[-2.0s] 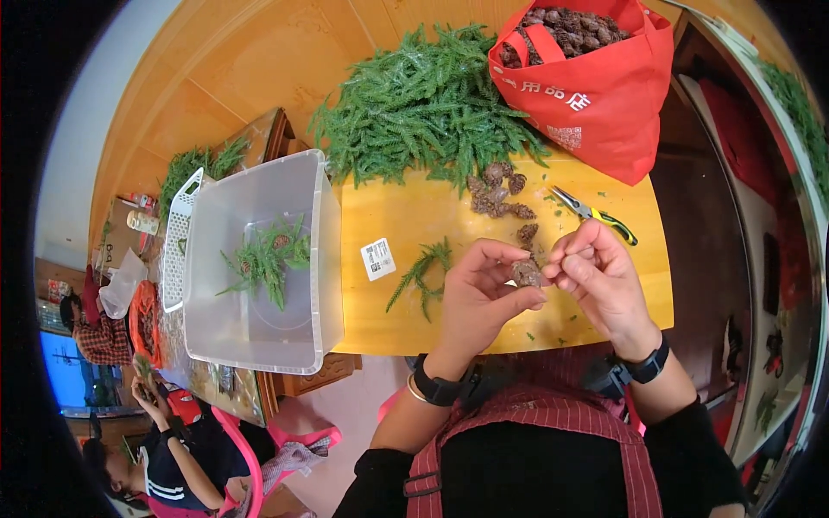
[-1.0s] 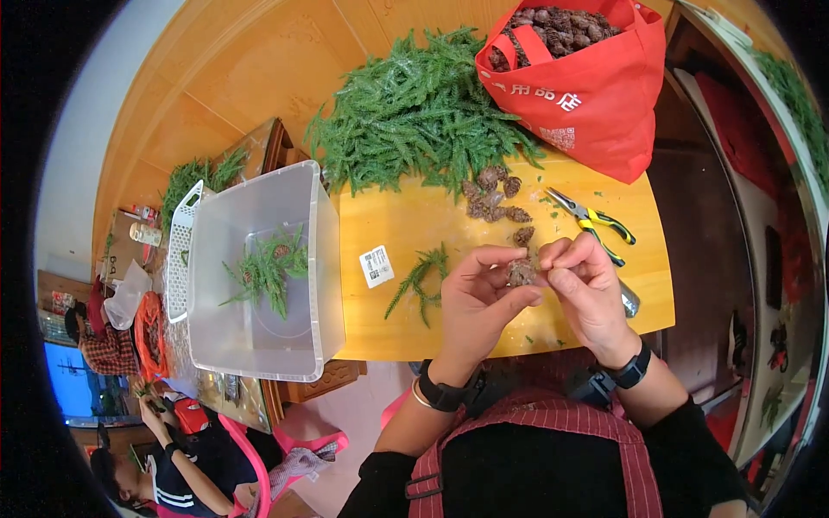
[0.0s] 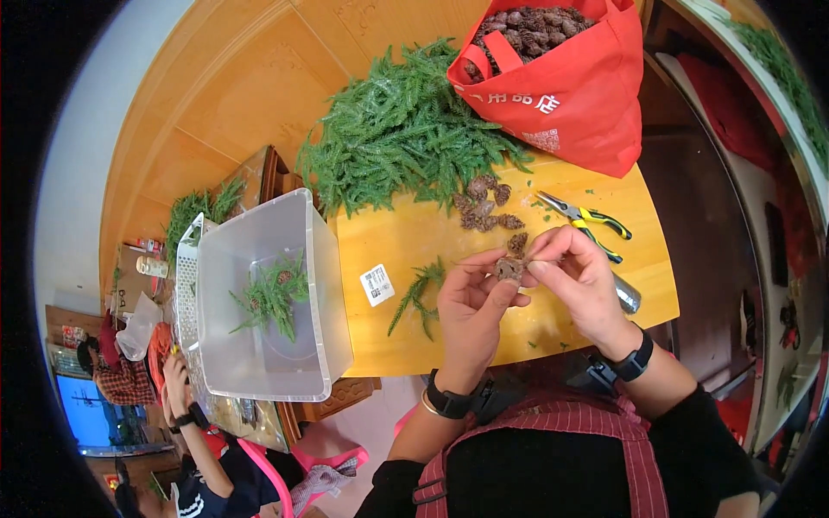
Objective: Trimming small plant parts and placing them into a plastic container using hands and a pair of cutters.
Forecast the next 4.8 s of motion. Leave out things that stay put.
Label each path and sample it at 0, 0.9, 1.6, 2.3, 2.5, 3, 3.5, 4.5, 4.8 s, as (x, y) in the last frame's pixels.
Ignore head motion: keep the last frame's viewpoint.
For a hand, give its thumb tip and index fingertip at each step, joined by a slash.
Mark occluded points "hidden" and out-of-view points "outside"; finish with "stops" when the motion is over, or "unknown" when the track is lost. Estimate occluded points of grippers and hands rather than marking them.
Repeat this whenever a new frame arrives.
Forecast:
small pine cone with wire: (509, 269) (503, 297) (503, 296) (510, 308) (515, 320) (528, 341) (526, 328) (518, 311) (516, 300)
left hand: (508, 280)/(499, 249) (472, 278)/(497, 268) (476, 290)/(498, 273) (488, 301)/(509, 286) (495, 313)/(518, 300) (521, 333)/(539, 325) (516, 319)/(531, 305) (506, 299)/(523, 283) (503, 295)/(516, 277)
right hand: (536, 267)/(543, 261) (534, 287)/(542, 280) (532, 295)/(545, 292) (536, 307)/(546, 302) (537, 324)/(528, 282) (545, 371)/(512, 315) (538, 344)/(547, 291) (529, 303)/(536, 269) (535, 289)/(540, 266)

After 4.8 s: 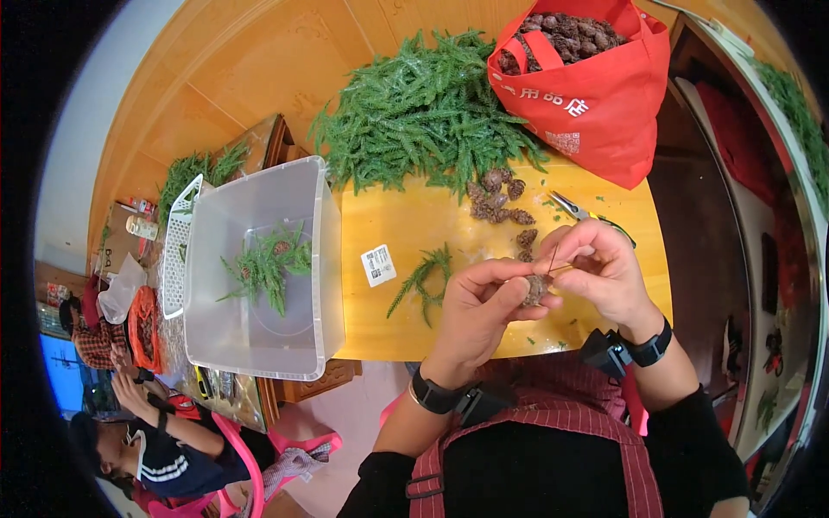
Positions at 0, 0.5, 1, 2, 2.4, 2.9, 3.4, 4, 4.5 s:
small pine cone with wire: (534, 290) (535, 293) (539, 289) (513, 277) (520, 279) (523, 283) (524, 269) (513, 259) (497, 260)
yellow and black needle-nose pliers: (584, 215) (584, 215) (584, 215) (620, 254) (606, 275) (603, 278) (600, 276) (585, 283) (604, 221)
left hand: (521, 284)/(535, 267) (525, 289)/(532, 271) (530, 290)/(531, 275) (491, 266)/(508, 254) (496, 264)/(516, 255) (503, 271)/(513, 257) (504, 268)/(505, 244) (511, 265)/(512, 255) (504, 266)/(494, 249)
right hand: (555, 280)/(562, 258) (549, 284)/(558, 271) (553, 282)/(558, 272) (628, 285)/(647, 271) (618, 313)/(640, 293) (611, 314)/(635, 296) (606, 311)/(630, 296) (593, 319)/(612, 310) (616, 239)/(628, 237)

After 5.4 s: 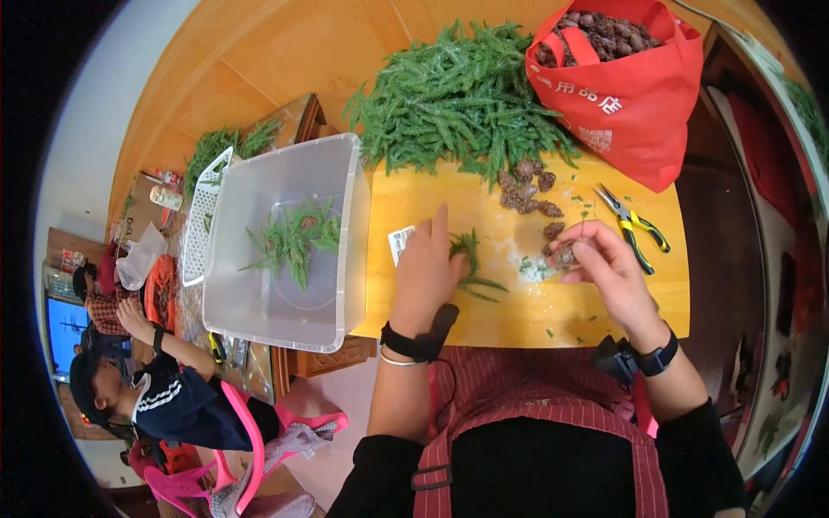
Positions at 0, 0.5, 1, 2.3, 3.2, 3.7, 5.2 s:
small pine cone with wire: (565, 255) (566, 267) (568, 279) (603, 287) (585, 303) (589, 275) (568, 250)
green pine sprig ring: (468, 263) (518, 229) (542, 228) (571, 251) (538, 231) (557, 236) (550, 232)
left hand: (454, 251)/(445, 209) (516, 247)/(510, 199) (538, 243)/(525, 207) (562, 262)/(558, 244) (527, 237)/(518, 221) (551, 247)/(545, 233) (546, 246)/(542, 233)
right hand: (579, 243)/(564, 238) (557, 278)/(546, 268) (580, 275)/(567, 266) (593, 248)/(590, 248) (595, 308)/(590, 292) (590, 272)/(592, 260) (569, 269)/(575, 241)

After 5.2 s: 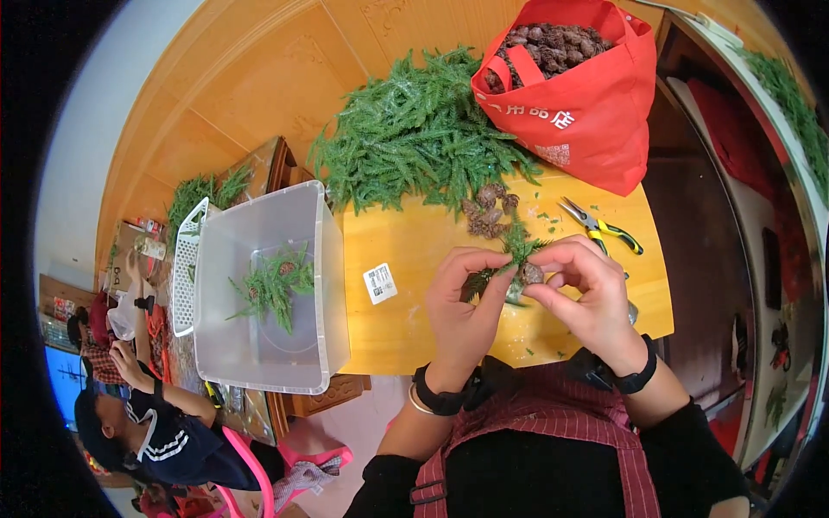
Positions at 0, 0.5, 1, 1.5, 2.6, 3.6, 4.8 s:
small pine cone with wire: (531, 275) (529, 268) (528, 265) (534, 271) hidden hidden (548, 316)
green pine sprig ring: (508, 262) (507, 261) (511, 256) (516, 264) (522, 306) (528, 313) (529, 308)
left hand: (508, 275)/(502, 263) (507, 272)/(502, 258) (508, 272)/(501, 252) (523, 288)/(511, 261) (532, 318)/(531, 298) (533, 331)/(536, 306) (547, 332)/(535, 294)
right hand: (535, 292)/(536, 265) (528, 284)/(533, 262) (529, 284)/(537, 262) (538, 284)/(547, 272) (547, 295)/(536, 272) (558, 321)/(548, 291) (559, 303)/(566, 285)

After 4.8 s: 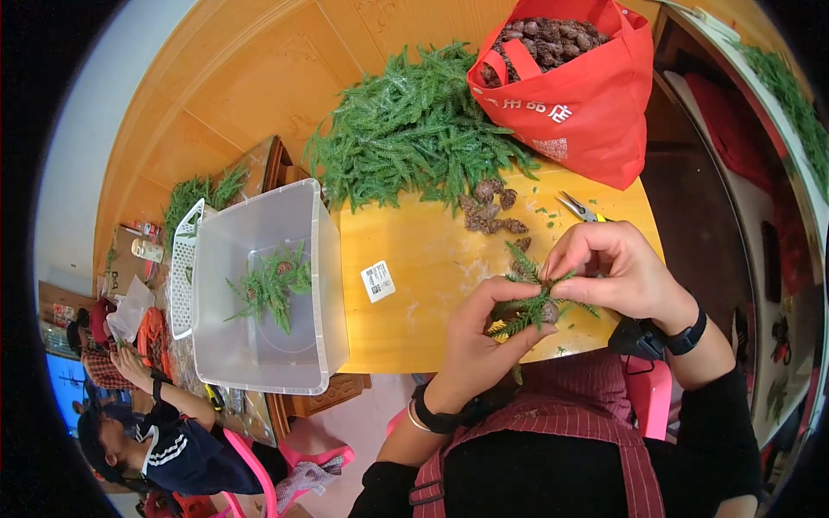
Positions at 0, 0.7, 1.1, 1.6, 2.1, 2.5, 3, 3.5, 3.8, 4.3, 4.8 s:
small pine cone with wire: (548, 312) (550, 310) (544, 307) (537, 302) (537, 321) (519, 331) (524, 337) (518, 347) (515, 354) (520, 339) hidden
yellow and black needle-nose pliers: (587, 215) (587, 215) (587, 215) (587, 215) (592, 221) (628, 223) (617, 304) (608, 303) (605, 301) (610, 294) (613, 270)
green pine sprig ring: (528, 304) (532, 305) (536, 309) (524, 296) (528, 309) (518, 316) (525, 324) (520, 336) (521, 347) (519, 327) (512, 280)
left hand: (548, 328)/(535, 289) (552, 329)/(536, 295) (550, 325)/(541, 302) (537, 320)/(519, 290) (542, 347)/(520, 293) (518, 354)/(507, 295) (521, 350)/(517, 297) (507, 360)/(516, 303) (492, 365)/(515, 323) (514, 360)/(516, 304) (477, 283)/(468, 234)
right hand: (559, 299)/(565, 281) (560, 296)/(560, 280) (562, 298)/(563, 284) (601, 251)/(589, 233) (612, 254)/(615, 231) (645, 247)/(643, 252) (637, 337)/(653, 318) (631, 332)/(648, 311) (626, 327)/(634, 306) (628, 326)/(656, 298) (623, 306)/(651, 279)

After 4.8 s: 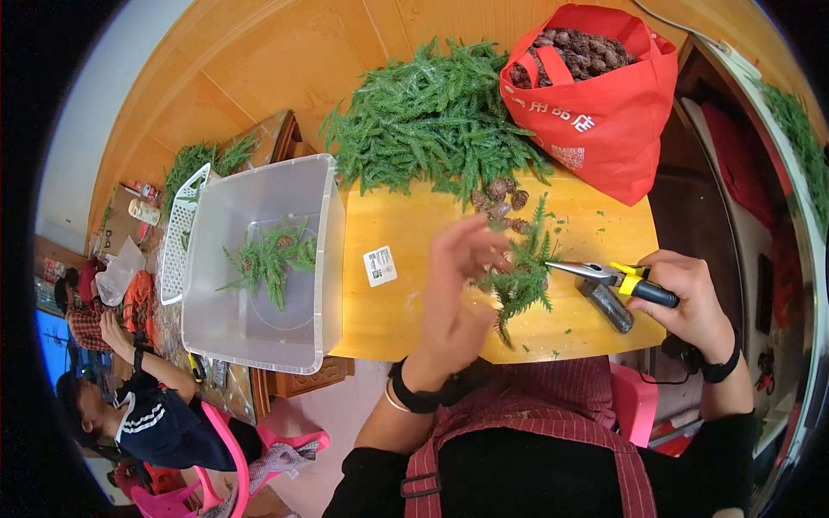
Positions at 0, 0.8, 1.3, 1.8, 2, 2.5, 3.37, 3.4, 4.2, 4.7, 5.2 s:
small pine cone with wire: hidden hidden (518, 276) (513, 277) (511, 287) (508, 284) (493, 289) (493, 289) hidden hidden hidden
yellow and black needle-nose pliers: (622, 278) (617, 280) (618, 283) (618, 277) (613, 285) (613, 282) (604, 283) (604, 283) (605, 281) (605, 285) (603, 275)
green pine sprig ring: (521, 278) (522, 281) (516, 290) (525, 277) (527, 284) (522, 285) (513, 283) (513, 283) (518, 266) (516, 308) (505, 263)
left hand: (497, 273)/(490, 226) (547, 299)/(521, 271) (499, 228)/(530, 204) (542, 293)/(534, 255) (543, 307)/(530, 260) (540, 298)/(541, 245) (528, 283)/(525, 245) (526, 284)/(525, 246) (525, 270)/(519, 253) (525, 290)/(524, 273) (520, 260)/(512, 249)
right hand: (626, 315)/(655, 293) (620, 315)/(647, 294) (622, 317)/(653, 294) (621, 309)/(652, 291) (622, 327)/(645, 300) (623, 325)/(638, 302) (612, 328)/(632, 308) (612, 329)/(631, 308) (613, 321)/(638, 307) (610, 326)/(626, 302) (611, 319)/(634, 303)

